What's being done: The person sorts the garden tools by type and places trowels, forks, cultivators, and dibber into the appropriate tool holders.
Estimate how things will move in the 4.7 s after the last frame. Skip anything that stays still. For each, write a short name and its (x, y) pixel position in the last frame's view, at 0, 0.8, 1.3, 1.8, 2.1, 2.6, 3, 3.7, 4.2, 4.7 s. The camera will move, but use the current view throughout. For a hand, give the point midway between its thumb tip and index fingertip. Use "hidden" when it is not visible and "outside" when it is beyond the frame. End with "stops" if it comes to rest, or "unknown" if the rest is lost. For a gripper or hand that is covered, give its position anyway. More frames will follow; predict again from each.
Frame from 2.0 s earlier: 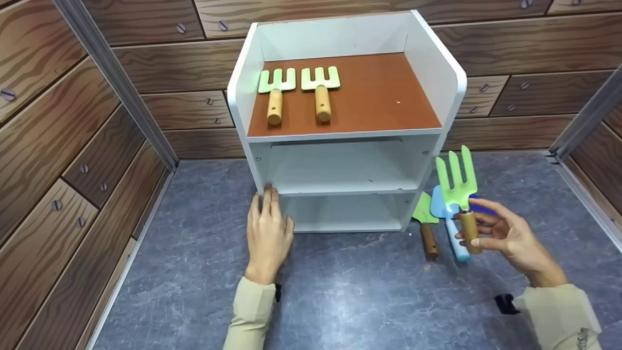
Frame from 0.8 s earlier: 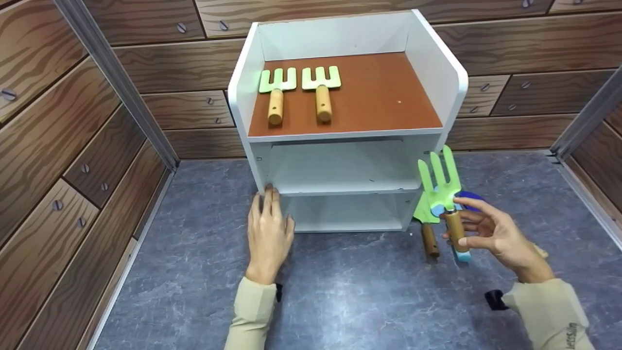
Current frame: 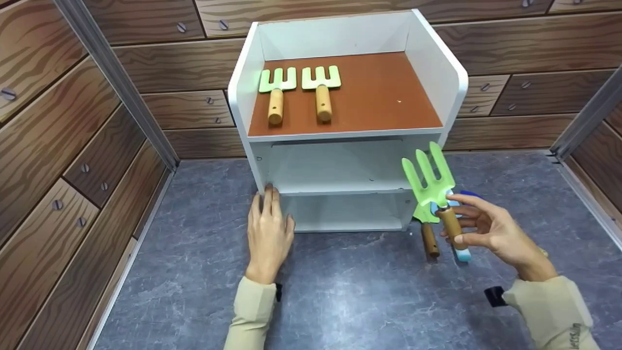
green hand fork with wooden handle: (441, 200) (439, 198) (439, 190) (431, 182) (427, 172) (421, 153) (414, 140) (403, 125) (396, 116) (387, 100)
right hand: (454, 221) (453, 220) (452, 213) (445, 205) (441, 198) (433, 177) (426, 164) (419, 145) (410, 131) (399, 113)

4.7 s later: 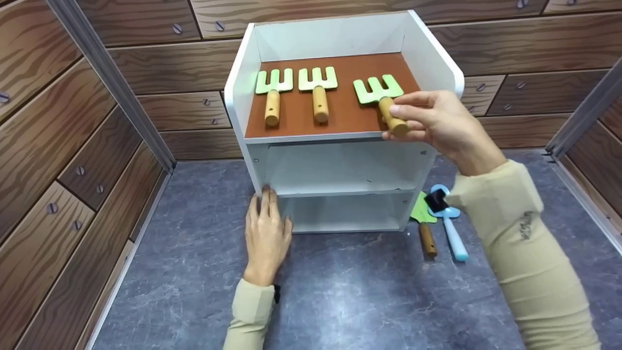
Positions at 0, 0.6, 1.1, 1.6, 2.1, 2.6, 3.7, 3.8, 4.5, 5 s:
green hand fork with wooden handle: (384, 101) (374, 88) stops
right hand: (396, 114) (383, 100) (382, 99) (384, 101) (393, 105) (403, 115) (420, 153) (422, 156) (433, 169) (442, 178)

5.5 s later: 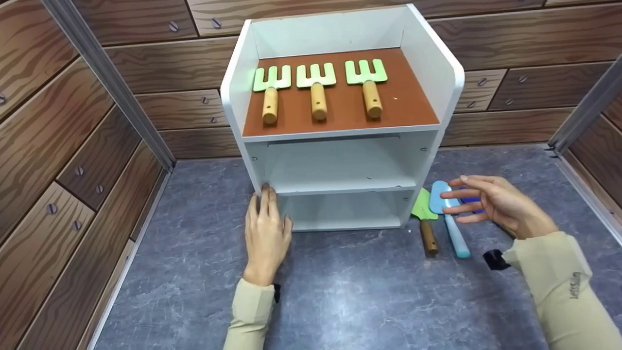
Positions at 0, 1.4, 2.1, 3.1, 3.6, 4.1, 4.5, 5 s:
dark blue trowel with wooden handle: (474, 204) (474, 204) (474, 204) (474, 204) (474, 204) (484, 219) stops
right hand: (458, 185) (482, 203) (501, 205) unknown

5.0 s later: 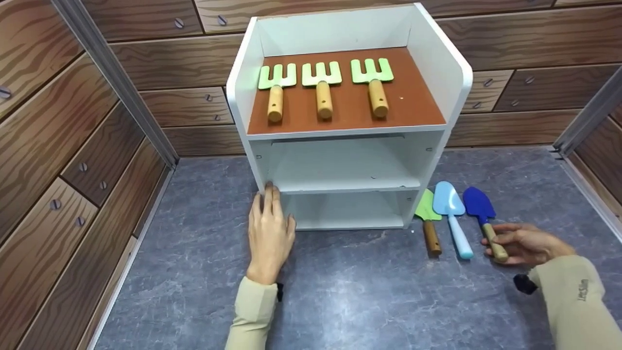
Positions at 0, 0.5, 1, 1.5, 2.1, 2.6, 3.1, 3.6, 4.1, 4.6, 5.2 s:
dark blue trowel with wooden handle: (485, 223) (481, 220) (479, 217) (467, 223) (466, 225) (459, 227) (450, 228) (434, 223) (407, 216) (381, 209) (362, 194)
right hand: (493, 236) (490, 235) (488, 234) (481, 242) (479, 247) (472, 248) (465, 249) (450, 244) (422, 237) (400, 230) (380, 216)

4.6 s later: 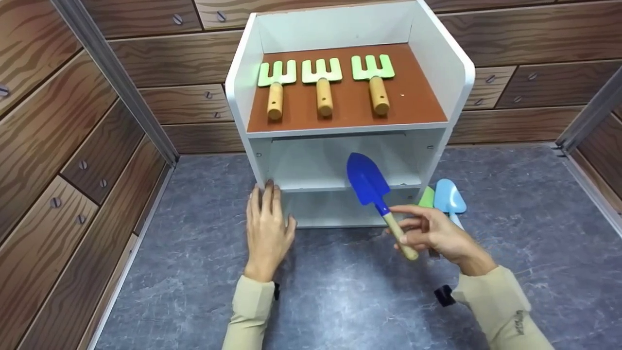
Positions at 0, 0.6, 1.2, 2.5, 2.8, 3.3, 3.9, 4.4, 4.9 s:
dark blue trowel with wooden handle: (382, 207) (362, 192) (341, 183) (298, 171) (294, 167) stops
right hand: (401, 228) (381, 214) (359, 204) (309, 188) (305, 184) (300, 184) (325, 183) (343, 190) (364, 197)

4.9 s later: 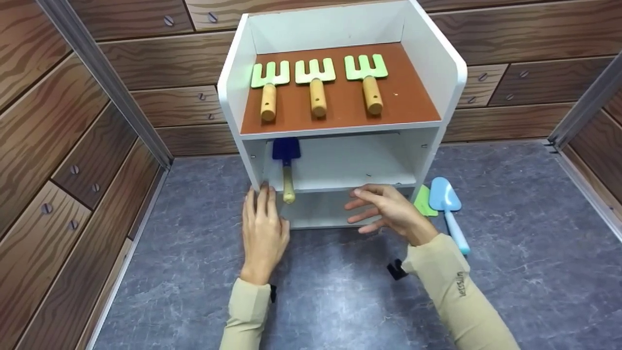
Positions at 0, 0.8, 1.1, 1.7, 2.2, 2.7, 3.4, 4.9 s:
right hand: (360, 197) (388, 198) (400, 198) (417, 203) (432, 203) (446, 202) (470, 206) (461, 226)

